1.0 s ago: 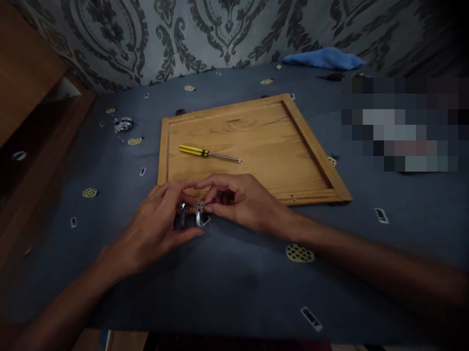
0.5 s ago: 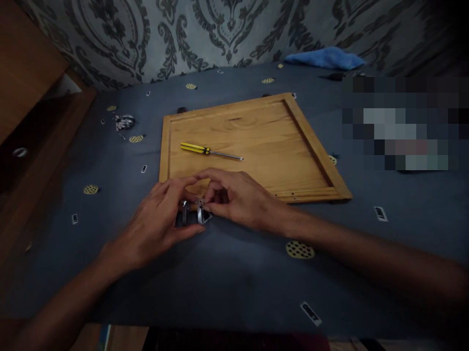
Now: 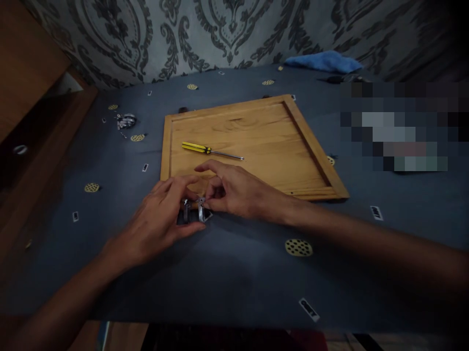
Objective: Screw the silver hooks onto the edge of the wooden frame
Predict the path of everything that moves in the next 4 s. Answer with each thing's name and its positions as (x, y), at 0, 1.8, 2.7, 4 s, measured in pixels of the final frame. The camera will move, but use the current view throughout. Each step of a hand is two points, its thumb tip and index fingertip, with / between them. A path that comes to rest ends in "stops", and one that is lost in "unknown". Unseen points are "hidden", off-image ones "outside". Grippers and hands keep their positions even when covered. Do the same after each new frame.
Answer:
left hand: (200, 222)/(200, 183) (206, 222)/(205, 206) (207, 222)/(198, 207) (207, 223)/(200, 210)
right hand: (203, 205)/(191, 175) (267, 341)/(252, 281) (213, 193)/(207, 194) (215, 220)/(201, 216)

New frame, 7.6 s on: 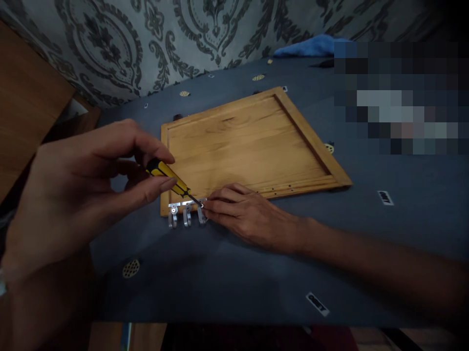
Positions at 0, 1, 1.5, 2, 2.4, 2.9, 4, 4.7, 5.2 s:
yellow and black screwdriver: (178, 186) (190, 181) (186, 179) (180, 181) (174, 183) stops
left hand: (170, 174)/(183, 157) (205, 186)/(209, 158) (199, 180)/(200, 156) (193, 181)/(193, 158) (186, 180)/(185, 163) (186, 186)/(187, 164) (186, 188)/(181, 163) (184, 183)/(180, 171) (183, 185)/(183, 173)

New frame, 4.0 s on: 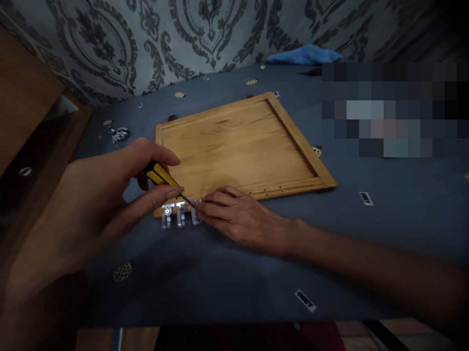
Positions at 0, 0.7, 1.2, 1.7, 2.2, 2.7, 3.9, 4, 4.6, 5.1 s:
left hand: (179, 189)/(175, 164) (178, 184)/(174, 172) (177, 185)/(177, 173) (179, 184)/(173, 177) (187, 189)/(174, 179) (178, 186)/(178, 178) (185, 183)/(188, 167) (179, 179)/(184, 157) (174, 189)/(188, 167) (182, 185)/(184, 168)

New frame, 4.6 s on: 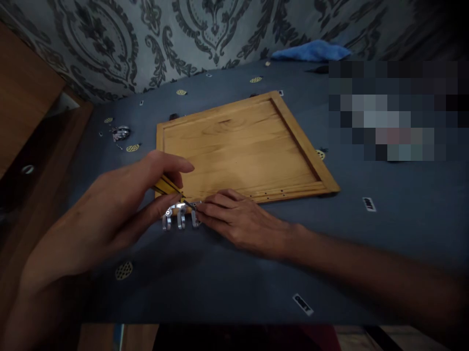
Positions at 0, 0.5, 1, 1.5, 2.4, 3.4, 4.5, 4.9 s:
yellow and black screwdriver: (173, 189) (171, 188) (172, 192) (164, 183) (170, 191) (170, 195) (172, 198) (172, 192)
left hand: (174, 194)/(188, 173) (182, 190)/(185, 172) (172, 196)/(192, 169) (168, 192)/(179, 139) (183, 191)/(185, 170) (177, 209)/(190, 148) (179, 206)/(194, 160) (189, 200)/(196, 156)

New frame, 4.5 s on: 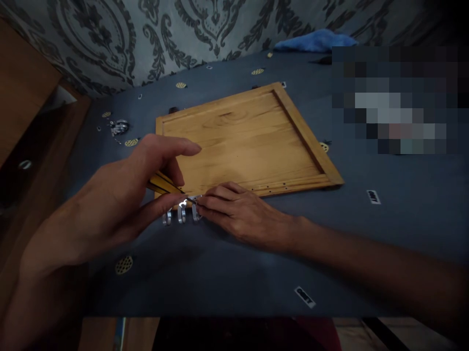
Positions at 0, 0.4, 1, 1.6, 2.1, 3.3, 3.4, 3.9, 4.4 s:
yellow and black screwdriver: (172, 189) (172, 183) (173, 181) (175, 178) (180, 185) (175, 186) (175, 186) (178, 189) (169, 186)
left hand: (180, 198)/(195, 149) (189, 191)/(197, 145) (190, 189)/(196, 143) (191, 188)/(202, 131) (190, 135)/(208, 152) (174, 130)/(197, 163) (177, 130)/(198, 163) (182, 139)/(206, 166) (191, 157)/(182, 170)

